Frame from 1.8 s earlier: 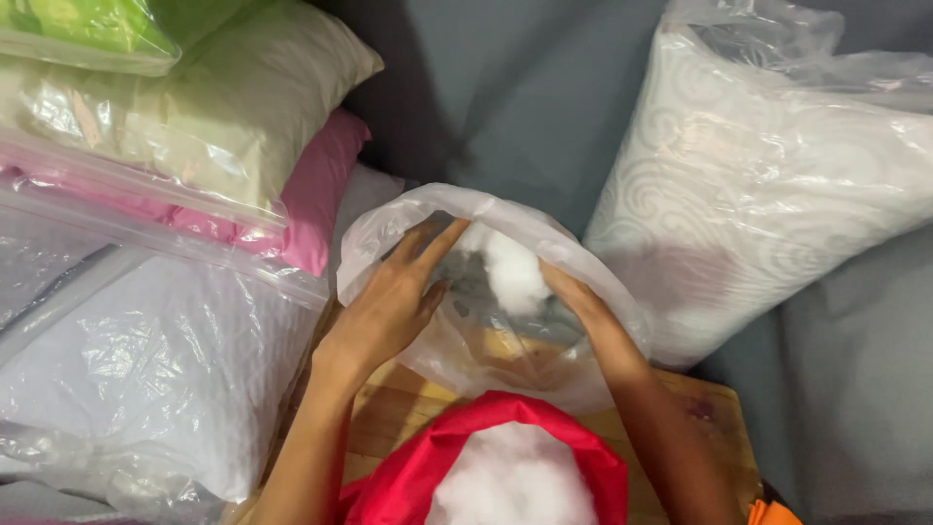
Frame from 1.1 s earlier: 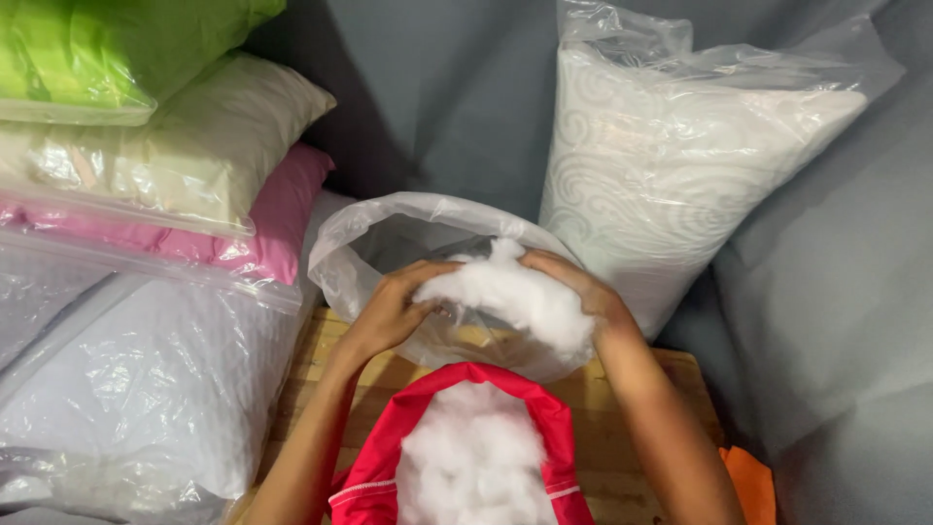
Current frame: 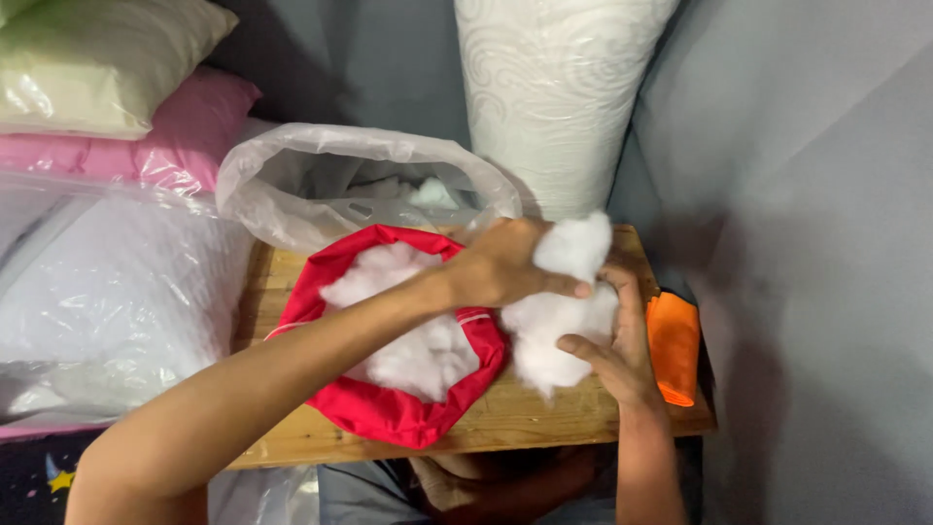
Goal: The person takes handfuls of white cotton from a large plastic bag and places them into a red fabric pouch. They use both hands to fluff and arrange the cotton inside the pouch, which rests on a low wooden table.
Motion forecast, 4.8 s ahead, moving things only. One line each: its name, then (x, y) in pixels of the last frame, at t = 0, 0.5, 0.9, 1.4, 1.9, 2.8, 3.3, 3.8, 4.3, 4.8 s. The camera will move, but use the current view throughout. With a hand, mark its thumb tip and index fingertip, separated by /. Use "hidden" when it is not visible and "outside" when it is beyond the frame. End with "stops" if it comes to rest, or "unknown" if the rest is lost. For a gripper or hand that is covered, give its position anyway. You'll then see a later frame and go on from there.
clump of white cotton: (561, 309) (573, 321) (562, 307) (590, 333) (592, 331) (524, 314) (481, 312) (548, 313) (565, 315) (556, 321)
left hand: (585, 299)/(559, 257) (603, 299)/(588, 268) (588, 259)/(589, 249) (500, 153)/(489, 156) (403, 289)/(391, 250) (441, 289)/(475, 248) (415, 282)/(427, 247) (272, 214)/(276, 181) (417, 292)/(416, 235) (390, 310)/(401, 293)
right hand: (558, 338)/(595, 266) (579, 332)/(582, 310) (582, 335)/(578, 313) (604, 344)/(613, 322) (599, 332)/(608, 337) (513, 309)/(524, 305) (472, 303)/(479, 294) (539, 294)/(548, 285) (571, 304)/(572, 276) (562, 308)/(559, 284)

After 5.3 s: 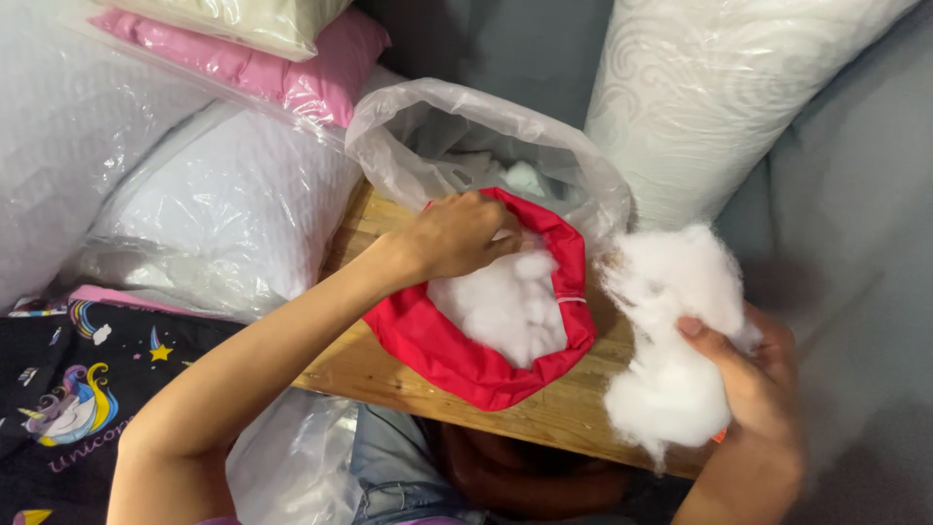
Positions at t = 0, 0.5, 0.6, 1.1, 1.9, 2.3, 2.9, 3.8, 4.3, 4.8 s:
clump of white cotton: (674, 335) (617, 373) (604, 365) (589, 361) (633, 333) (611, 311) (603, 291) (688, 297) (638, 276) (611, 278)
left hand: (518, 239)/(512, 240) (411, 367)/(398, 379) (426, 405)/(393, 385) (422, 400)/(419, 388) (363, 454)/(358, 478) (381, 409)/(399, 343) (458, 199)/(529, 181) (552, 277)/(536, 256) (495, 320)/(500, 292) (530, 291)/(511, 259)
right hand: (684, 324)/(681, 300) (625, 358)/(618, 349) (614, 351)/(606, 329) (596, 346)/(585, 334) (647, 317)/(657, 276) (599, 299)/(587, 272) (572, 280)/(559, 269) (668, 292)/(667, 274) (628, 246)/(613, 223) (600, 215)/(595, 210)

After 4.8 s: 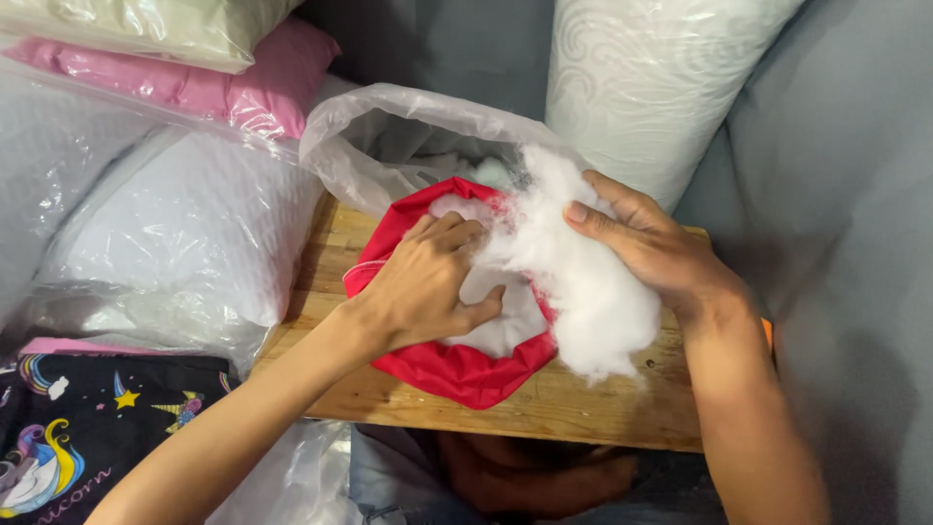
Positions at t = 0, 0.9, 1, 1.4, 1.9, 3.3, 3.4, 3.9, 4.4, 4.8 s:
clump of white cotton: (580, 267) (536, 233) (533, 234) (533, 231) (513, 226) (536, 252) (536, 253) (552, 255) (634, 268) (559, 250)
left hand: (502, 291)/(479, 261) (504, 222)/(501, 224) (492, 208)/(489, 222) (475, 221)/(467, 177) (510, 240)/(509, 232) (515, 187)/(462, 236) (515, 194)/(463, 246) (497, 160)/(447, 204) (461, 188)/(471, 158) (513, 266)/(518, 208)
right hand: (559, 204)/(555, 200) (509, 261)/(524, 184) (499, 279)/(509, 200) (540, 243)/(523, 215) (547, 234)/(515, 204) (519, 250)/(521, 233) (520, 254)/(516, 229) (553, 252)/(542, 239) (606, 284)/(607, 242) (542, 251)/(542, 218)

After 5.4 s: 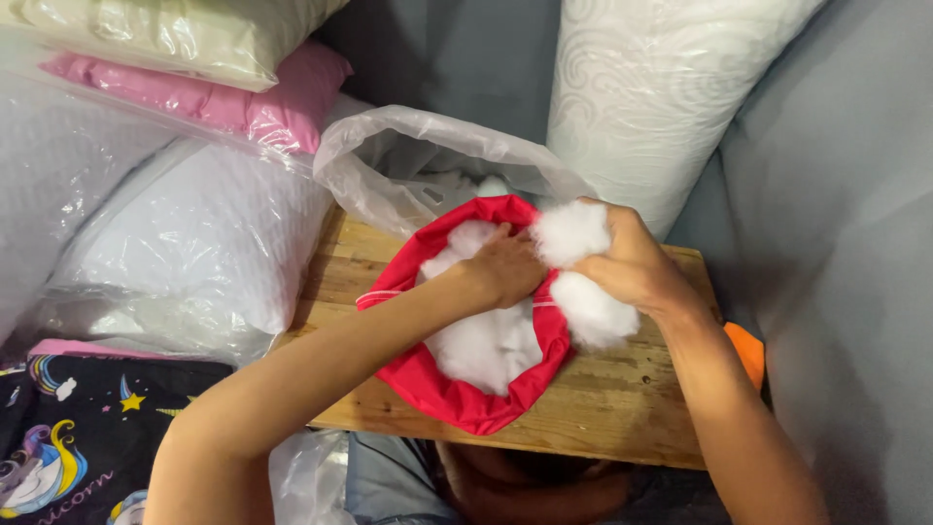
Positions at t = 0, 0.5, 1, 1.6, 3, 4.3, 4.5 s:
clump of white cotton: (582, 270) (589, 265) (598, 259) (592, 268) (595, 268) (640, 266) (611, 268)
red fabric pouch: (465, 316) (465, 316) (465, 316) (465, 316) (465, 316) (478, 289) (473, 292)
left hand: (528, 279)/(529, 278) (538, 290)/(525, 278) (534, 277)/(519, 263) (513, 316)/(516, 309) (469, 344)/(505, 308) (379, 246)/(366, 253) (382, 258)/(366, 253)
right hand: (552, 263)/(550, 231) (553, 257)/(555, 227) (564, 251)/(567, 223) (567, 264)/(565, 233) (563, 264)/(562, 234) (598, 259)/(603, 227) (578, 259)/(584, 222)

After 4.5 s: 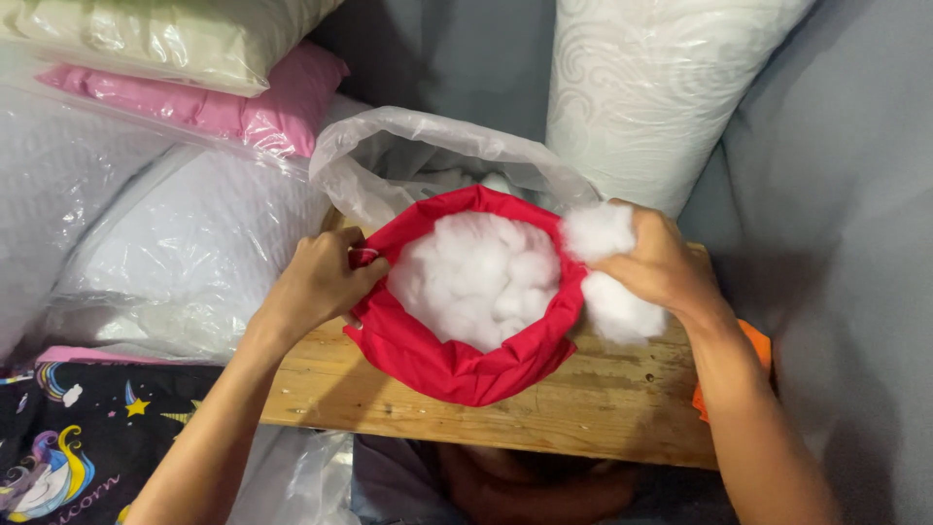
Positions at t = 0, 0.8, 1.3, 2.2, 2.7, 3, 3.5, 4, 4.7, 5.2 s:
clump of white cotton: (609, 270) (512, 255) (467, 196) (440, 189) (308, 155) (321, 166) (331, 176) (410, 200) (404, 189) (343, 169)
left hand: (378, 264)/(363, 258) (510, 254)/(486, 231) (468, 260)/(447, 168) (465, 213)/(435, 177) (334, 151)/(306, 140) (349, 180)/(319, 146) (365, 189)/(330, 151) (448, 222)/(411, 180) (427, 186)/(393, 165) (359, 154)/(338, 145)
right hand: (575, 261)/(582, 223) (474, 316)/(526, 181) (511, 237)/(516, 196) (489, 236)/(516, 181) (561, 187)/(573, 157) (489, 295)/(485, 210) (503, 313)/(497, 312) (491, 292)/(494, 197) (517, 247)/(510, 231) (561, 224)/(567, 217)

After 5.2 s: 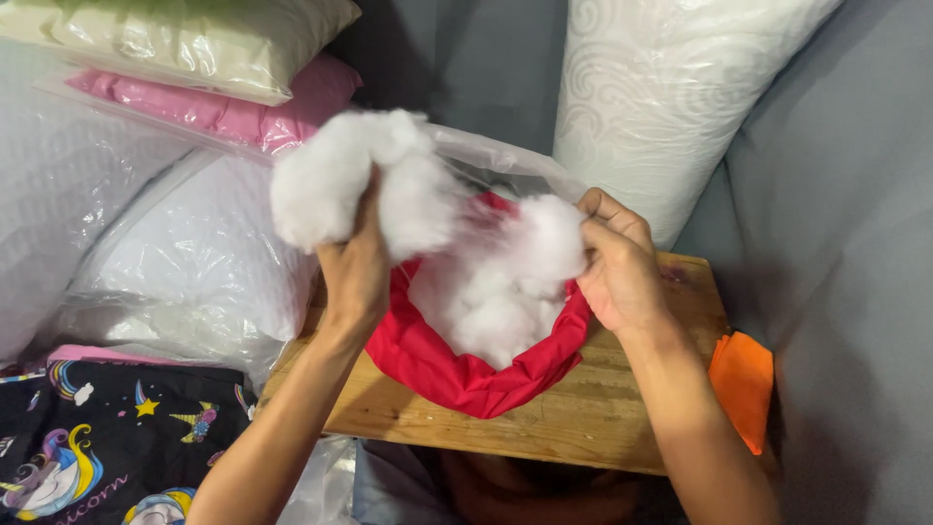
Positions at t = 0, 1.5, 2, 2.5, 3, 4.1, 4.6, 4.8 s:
clump of white cotton: (367, 178) (434, 201) (447, 209) (323, 188) (349, 193) (453, 208) (464, 201) (474, 206)
left hand: (386, 164)/(362, 155) (450, 216)/(434, 185) (436, 217)/(437, 174) (319, 195)/(327, 160) (359, 199)/(366, 168) (470, 203)/(441, 179) (472, 241)/(452, 213) (500, 247)/(471, 197)
right hand: (574, 235)/(580, 229) (511, 252)/(521, 159) (532, 232)/(550, 223) (546, 249)/(533, 217) (503, 280)/(489, 280) (524, 254)/(532, 231) (481, 260)/(507, 227) (477, 273)/(495, 230)

